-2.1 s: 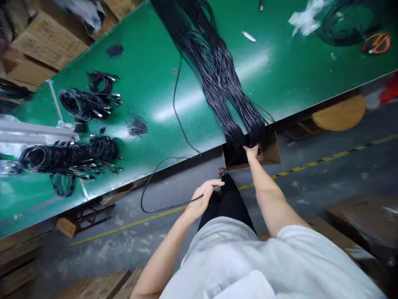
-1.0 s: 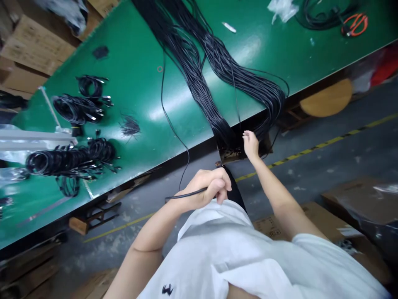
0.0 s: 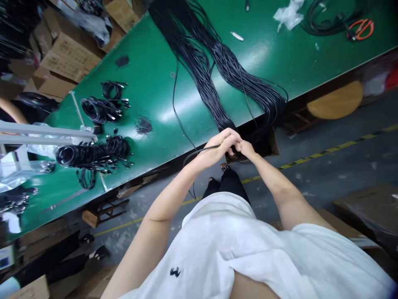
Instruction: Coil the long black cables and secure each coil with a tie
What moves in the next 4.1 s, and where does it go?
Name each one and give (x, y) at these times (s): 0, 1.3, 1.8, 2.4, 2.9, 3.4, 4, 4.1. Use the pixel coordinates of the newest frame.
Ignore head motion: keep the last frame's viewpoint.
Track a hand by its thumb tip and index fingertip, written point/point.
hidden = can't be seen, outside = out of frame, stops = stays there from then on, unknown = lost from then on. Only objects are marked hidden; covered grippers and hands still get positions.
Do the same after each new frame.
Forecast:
long black USB cable: (194, 154) (208, 142) (171, 207) (173, 219) (159, 221) (156, 221) (137, 241) (138, 239)
left hand: (235, 137)/(238, 144) (189, 190)/(194, 192) (155, 231)/(167, 217) (171, 223)/(175, 218) (159, 229)/(161, 233) (146, 242)/(151, 231) (108, 286)/(102, 277) (111, 279)/(105, 271)

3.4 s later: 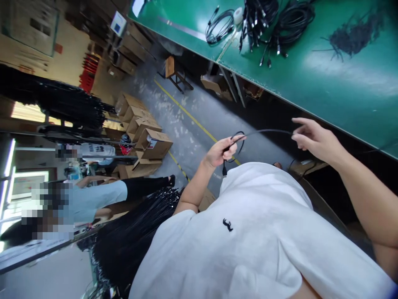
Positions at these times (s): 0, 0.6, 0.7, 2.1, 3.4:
long black USB cable: (249, 135) (226, 128) (226, 127) (243, 130) (279, 143)
left hand: (231, 137)/(243, 135) (195, 126)/(205, 117) (199, 125)/(206, 115) (237, 143)/(241, 149) (280, 151)/(281, 161)
right hand: (290, 139)/(288, 126) (299, 141)/(293, 145) (291, 158)/(288, 159) unknown

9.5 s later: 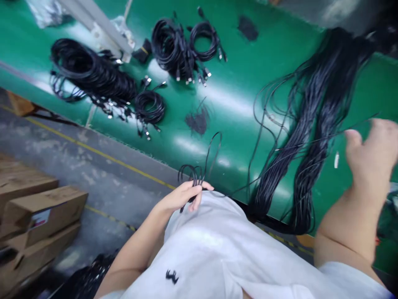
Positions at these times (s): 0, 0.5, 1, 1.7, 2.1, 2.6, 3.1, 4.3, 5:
long black USB cable: (198, 174) (156, 223) (118, 233) (134, 218) (165, 219) (174, 226) (151, 221) (168, 210) (173, 236)
left hand: (204, 184)/(212, 189) (149, 223)/(159, 244) (122, 233)/(138, 226) (100, 228)/(114, 231) (178, 229)/(183, 224) (170, 251)/(179, 248) (166, 230)/(176, 218) (179, 225)/(188, 218) (168, 246)/(173, 241)
right hand: (337, 130)/(357, 115) (163, 204)/(157, 193) (174, 239)/(178, 229) (214, 185)/(214, 184) (178, 236)/(182, 229) (197, 215)/(198, 209) (189, 244)/(193, 233) (190, 212)/(190, 209) (180, 216)/(178, 213)

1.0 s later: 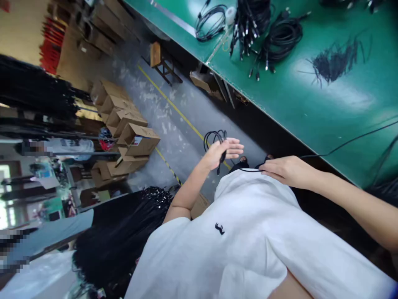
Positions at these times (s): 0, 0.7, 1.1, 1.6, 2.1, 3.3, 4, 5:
long black USB cable: (216, 143) (239, 133) (270, 144) (284, 152) (259, 139) (268, 142) (277, 161) (269, 152)
left hand: (230, 138)/(237, 143) (230, 115)/(239, 124) (290, 155)/(280, 161) (294, 161)/(285, 173) (283, 146)/(280, 149) (287, 155)/(285, 160) (299, 152)/(285, 162) (276, 146)/(264, 155)
right hand: (263, 172)/(261, 170) (319, 145)/(311, 148) (281, 165)/(278, 166) (313, 152)/(302, 154) (295, 176)/(287, 176) (294, 152)/(289, 153) (285, 149)/(278, 148) (269, 150)/(261, 141)

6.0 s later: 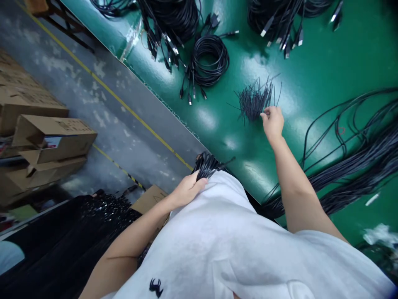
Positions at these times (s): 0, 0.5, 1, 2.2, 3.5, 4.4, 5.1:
long black USB cable: (207, 165) (206, 154) (202, 173) (185, 191) (197, 167) (226, 145) (207, 135)
black twist tie: (264, 113) (231, 171) (207, 175) hidden hidden hidden (221, 138)
left hand: (207, 179)/(204, 184) (212, 164)/(210, 169) (202, 176)/(203, 169) (200, 181)/(195, 180) (205, 151)/(203, 139) (213, 173)/(217, 168) (221, 136)/(223, 136)
right hand: (258, 111)/(255, 119) (231, 167)/(231, 163) (203, 174)/(209, 175) (201, 180)/(194, 172) (201, 155)/(208, 155) (227, 139)/(228, 140) (222, 143)/(224, 148)

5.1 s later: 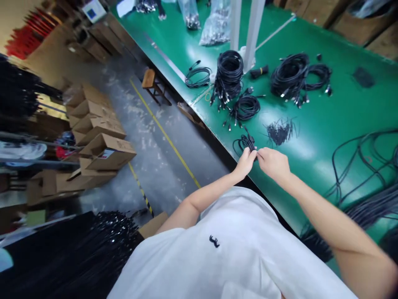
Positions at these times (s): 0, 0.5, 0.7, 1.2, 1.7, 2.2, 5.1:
long black USB cable: (246, 146) (267, 156) (266, 151) (267, 124) (242, 107) (245, 105) hidden
black twist tie: (256, 152) (247, 164) (244, 155) (249, 128) hidden hidden hidden
left hand: (255, 150)/(256, 151) (251, 146)/(254, 150) (246, 140)/(250, 145) (254, 118)/(251, 123) (234, 105)/(231, 100) (226, 152)/(226, 149) (199, 209)/(203, 212)
right hand: (257, 155)/(258, 161) (282, 158)/(282, 158) (284, 156)/(271, 155) (265, 158)/(263, 159) (243, 191)/(241, 190) (303, 239)/(309, 245) (247, 225)/(253, 207)

